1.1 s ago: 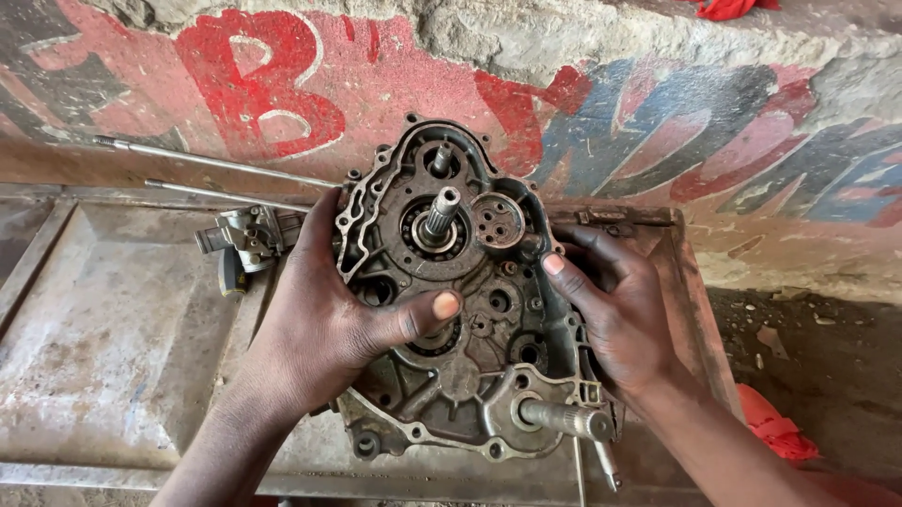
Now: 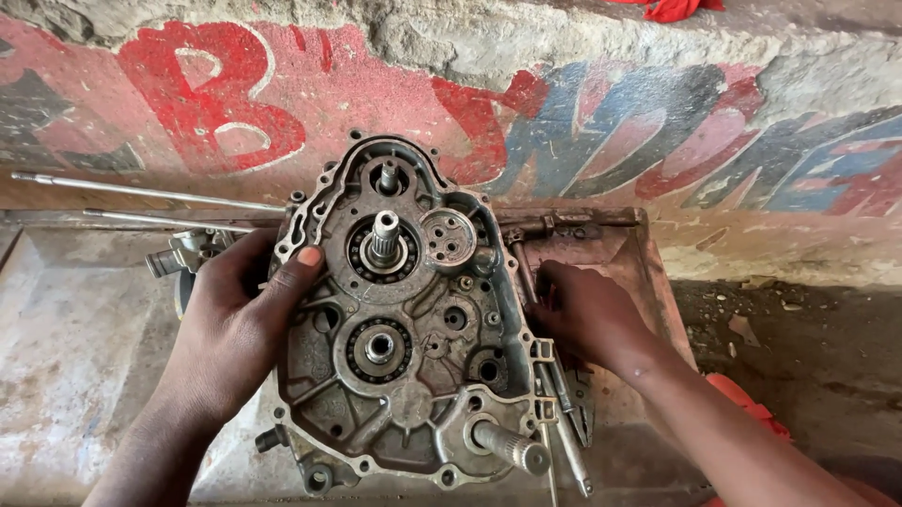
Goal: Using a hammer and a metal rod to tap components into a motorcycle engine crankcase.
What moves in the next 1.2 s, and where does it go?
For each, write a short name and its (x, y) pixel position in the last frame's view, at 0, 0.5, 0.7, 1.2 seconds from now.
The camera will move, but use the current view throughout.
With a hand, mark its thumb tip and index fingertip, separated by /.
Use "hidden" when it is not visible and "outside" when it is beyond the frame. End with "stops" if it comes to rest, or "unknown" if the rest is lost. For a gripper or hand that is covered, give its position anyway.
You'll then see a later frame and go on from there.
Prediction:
small metal-handled hammer: (534, 310) (536, 309) (552, 314) (581, 249)
right hand: (535, 311)/(544, 300) (518, 286)/(545, 305) (522, 276)/(529, 291) (576, 221)/(568, 229)

